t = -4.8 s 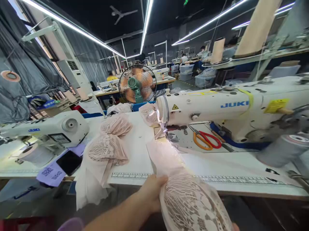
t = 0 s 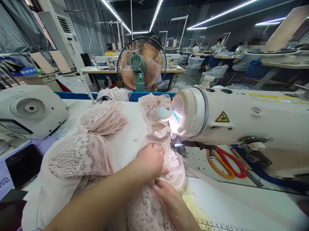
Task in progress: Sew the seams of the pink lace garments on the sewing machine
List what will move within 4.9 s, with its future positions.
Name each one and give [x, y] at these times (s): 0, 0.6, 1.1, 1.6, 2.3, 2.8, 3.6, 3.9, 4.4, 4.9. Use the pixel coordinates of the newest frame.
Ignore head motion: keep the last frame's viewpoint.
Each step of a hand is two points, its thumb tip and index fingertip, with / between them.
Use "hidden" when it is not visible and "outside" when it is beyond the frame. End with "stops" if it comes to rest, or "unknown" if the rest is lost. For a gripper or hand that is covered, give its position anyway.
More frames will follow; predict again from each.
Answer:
pink lace bra: [159, 182] [152, 185] [152, 186] [150, 184] [152, 178] [151, 172] [150, 162] [150, 165] [155, 160] [157, 163]
left hand: [167, 169]/[160, 150] [167, 185]/[161, 177] [174, 188]/[169, 169] [178, 187]/[174, 165] [166, 170]/[174, 168] [167, 162]/[168, 161] [162, 149]/[168, 148] [165, 156]/[165, 155] [160, 139]/[155, 141] [156, 158]/[164, 152]
right hand: [154, 186]/[149, 188] [187, 171]/[180, 168] [181, 177]/[179, 181] [181, 175]/[179, 177] [178, 166]/[177, 169] [180, 166]/[174, 162] [182, 163]/[176, 163] [184, 162]/[179, 166] [176, 195]/[162, 170] [176, 179]/[186, 191]

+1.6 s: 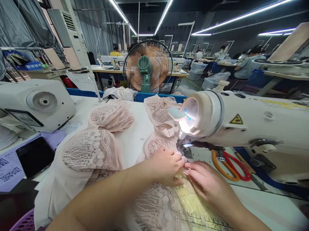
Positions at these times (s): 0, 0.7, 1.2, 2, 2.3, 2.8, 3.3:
pink lace bra: [157, 181] [158, 176] [158, 170] [157, 160] [157, 163] [164, 158] [165, 161]
left hand: [185, 185]/[181, 164] [173, 168]/[180, 167] [174, 161]/[174, 160] [169, 149]/[174, 147] [173, 155]/[172, 154] [169, 138]/[163, 140] [163, 157]/[170, 151]
right hand: [189, 174]/[186, 176] [186, 165]/[184, 168] [187, 165]/[181, 161] [190, 162]/[183, 162] [192, 161]/[186, 165] [186, 191]/[172, 167] [184, 177]/[194, 189]

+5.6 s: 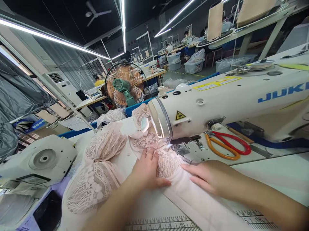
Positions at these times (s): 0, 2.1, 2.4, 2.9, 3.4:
pink lace bra: [164, 160] [160, 144] [153, 137] [151, 135] [150, 134]
left hand: [172, 187]/[157, 152] [188, 196]/[184, 178] [177, 180]/[181, 177] [183, 183]/[175, 174] [170, 167]/[172, 168]
right hand: [191, 176]/[184, 171] [208, 191]/[200, 188] [200, 186]/[190, 181] [188, 175]/[180, 161] [186, 174]/[181, 161]

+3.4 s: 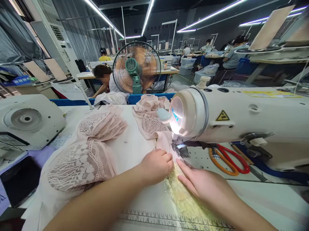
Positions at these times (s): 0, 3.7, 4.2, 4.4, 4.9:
pink lace bra: [152, 127] [148, 112] stops
pink lace bra: [87, 153] hidden outside outside outside

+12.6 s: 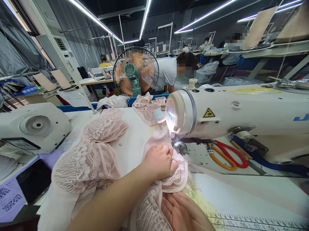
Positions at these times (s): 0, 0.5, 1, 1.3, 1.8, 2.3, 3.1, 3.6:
pink lace bra: [159, 187] [154, 181] [157, 184] [157, 185] [157, 182] [156, 178] [156, 170] [156, 170]
left hand: [178, 164]/[171, 151] [167, 167]/[175, 165] [170, 191]/[170, 187] [182, 196]/[180, 172] [169, 174]/[176, 168] [167, 169]/[178, 168] [167, 156]/[173, 156] [159, 152]/[167, 146]
right hand: [175, 191]/[169, 190] [172, 212]/[163, 191] [193, 173]/[189, 172] [193, 177]/[188, 177] [190, 171]/[185, 170] [188, 171]/[182, 169] [189, 167]/[183, 168] [188, 167]/[183, 169]

